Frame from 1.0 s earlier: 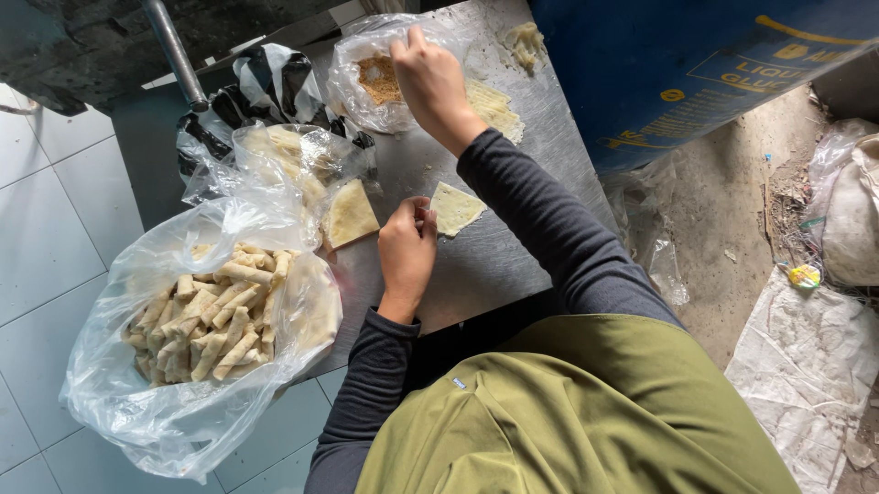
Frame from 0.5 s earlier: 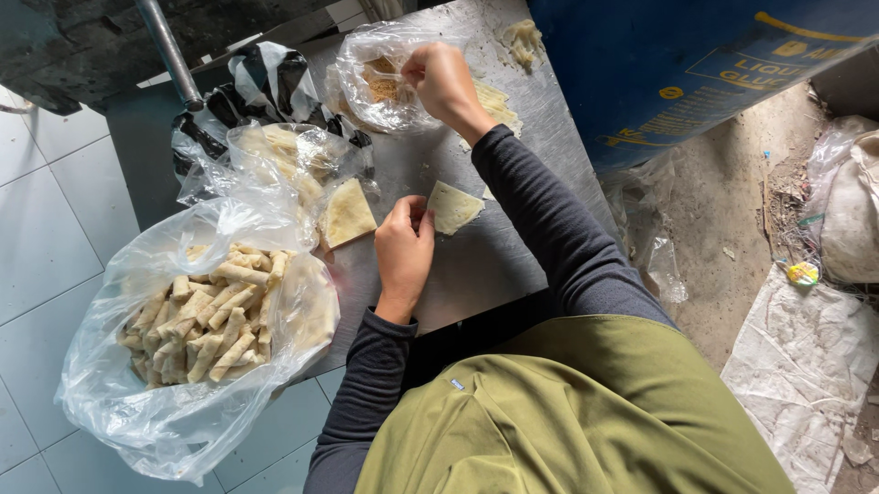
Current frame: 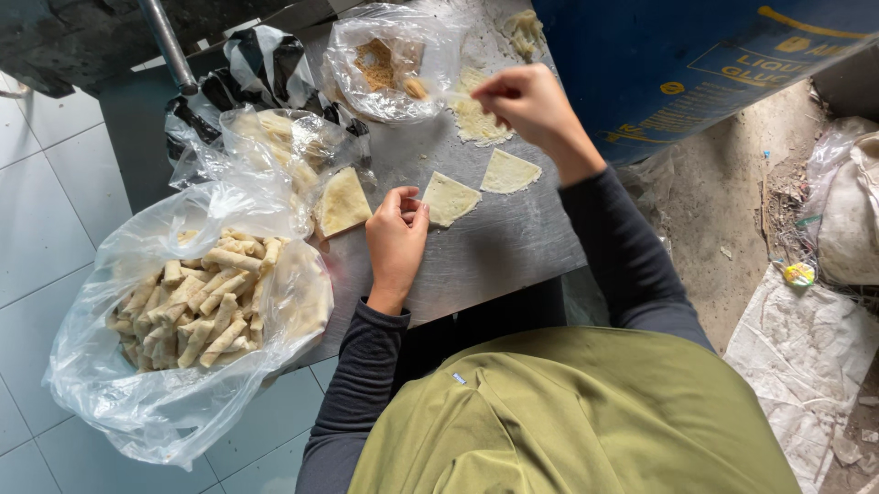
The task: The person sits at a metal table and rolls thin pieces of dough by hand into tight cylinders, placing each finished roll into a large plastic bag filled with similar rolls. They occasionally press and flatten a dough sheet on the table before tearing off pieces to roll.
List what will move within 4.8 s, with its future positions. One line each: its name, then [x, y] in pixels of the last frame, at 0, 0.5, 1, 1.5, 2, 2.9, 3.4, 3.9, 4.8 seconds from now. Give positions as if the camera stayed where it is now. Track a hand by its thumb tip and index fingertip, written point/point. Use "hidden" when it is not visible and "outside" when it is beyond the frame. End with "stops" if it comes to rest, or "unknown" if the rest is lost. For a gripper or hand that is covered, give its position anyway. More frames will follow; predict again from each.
small clear plastic spoon: [438, 92] [465, 196] [476, 204] [415, 68] [385, 61] stops
left hand: [425, 206]/[417, 192] [418, 201]/[414, 190] [415, 199]/[414, 189] [417, 205]/[417, 189] [439, 207]/[430, 192] [441, 227]/[435, 206] [440, 221]/[435, 211] [433, 199]/[431, 194] [433, 195]/[424, 195]
right hand: [479, 99]/[473, 98] [504, 202]/[495, 194] [515, 220]/[500, 209] [443, 87]/[445, 80] [479, 202]/[481, 195] [455, 220]/[442, 202] [451, 206]/[445, 204] [446, 199]/[447, 197] [441, 192]/[451, 186]

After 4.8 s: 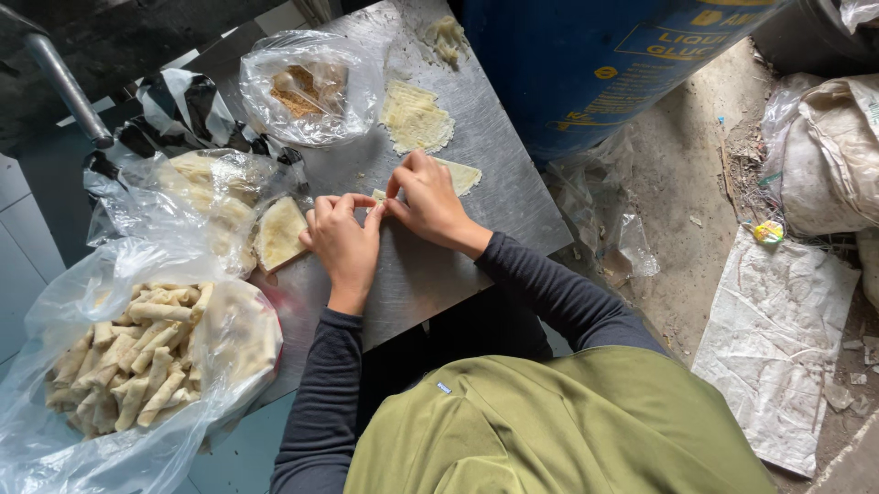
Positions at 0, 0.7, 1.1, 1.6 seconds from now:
thin dough wrapper piece: [380, 200] [380, 202] [373, 191] [365, 173]
left hand: [379, 209]/[370, 211] [375, 203]/[368, 201] [361, 180]/[347, 176] [366, 180]/[356, 176]
right hand: [386, 205]/[395, 198] [385, 204]/[393, 194] [374, 172]/[382, 164] [437, 196]/[442, 192]

